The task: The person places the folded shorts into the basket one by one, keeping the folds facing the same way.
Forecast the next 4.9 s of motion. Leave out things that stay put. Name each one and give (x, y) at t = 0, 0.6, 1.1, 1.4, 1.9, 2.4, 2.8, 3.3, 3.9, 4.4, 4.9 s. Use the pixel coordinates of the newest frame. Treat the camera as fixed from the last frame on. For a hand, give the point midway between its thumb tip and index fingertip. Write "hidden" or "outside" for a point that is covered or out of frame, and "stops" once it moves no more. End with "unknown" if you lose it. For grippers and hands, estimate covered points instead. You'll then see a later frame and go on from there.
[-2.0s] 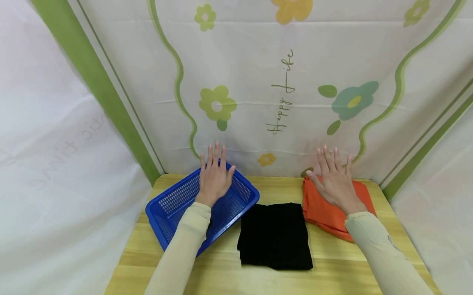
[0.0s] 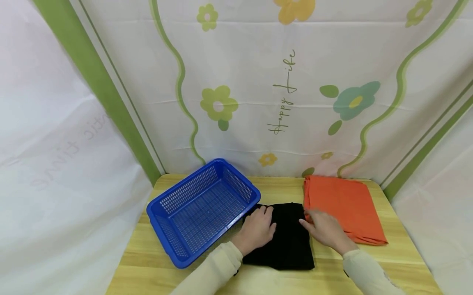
folded black shorts: (278, 235) (278, 235) (277, 236) (278, 236) (280, 236) (293, 230) (303, 223) (279, 205) (236, 189) (215, 193) (208, 200)
left hand: (273, 219) (256, 226) (251, 225) (253, 227) (255, 225) (268, 228) (283, 223) (259, 205) (216, 193) (197, 197) (191, 203)
right hand: (303, 218) (305, 227) (303, 229) (302, 227) (301, 222) (312, 213) (322, 208) (307, 192) (261, 175) (238, 179) (229, 187)

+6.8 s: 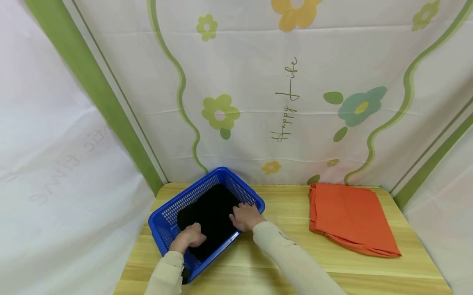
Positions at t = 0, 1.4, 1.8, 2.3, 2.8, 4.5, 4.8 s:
folded orange shorts: (351, 217) (351, 217) (351, 217) (351, 217) (348, 217) (344, 246) (340, 247)
right hand: (231, 214) (308, 208) (347, 216) (374, 219) (368, 229) unknown

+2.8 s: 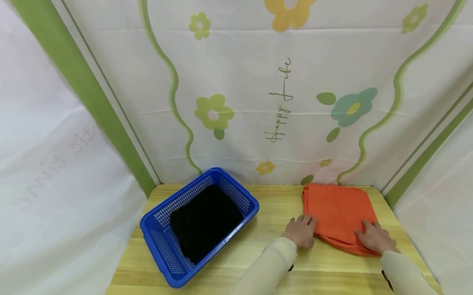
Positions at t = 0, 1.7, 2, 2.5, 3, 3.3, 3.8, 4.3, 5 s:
folded orange shorts: (341, 217) (337, 245) (333, 247) (327, 239) (308, 212) (290, 201) (250, 191) (221, 191) (208, 206)
left hand: (318, 232) (310, 241) (308, 242) (305, 231) (284, 207) (265, 198) (225, 191) (199, 196) (186, 211)

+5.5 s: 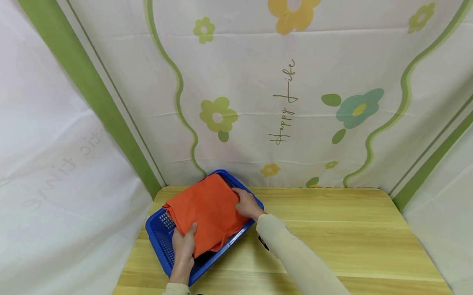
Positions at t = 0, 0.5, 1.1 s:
left hand: (187, 223) (182, 237) (201, 240)
right hand: (233, 197) (233, 204) (229, 220)

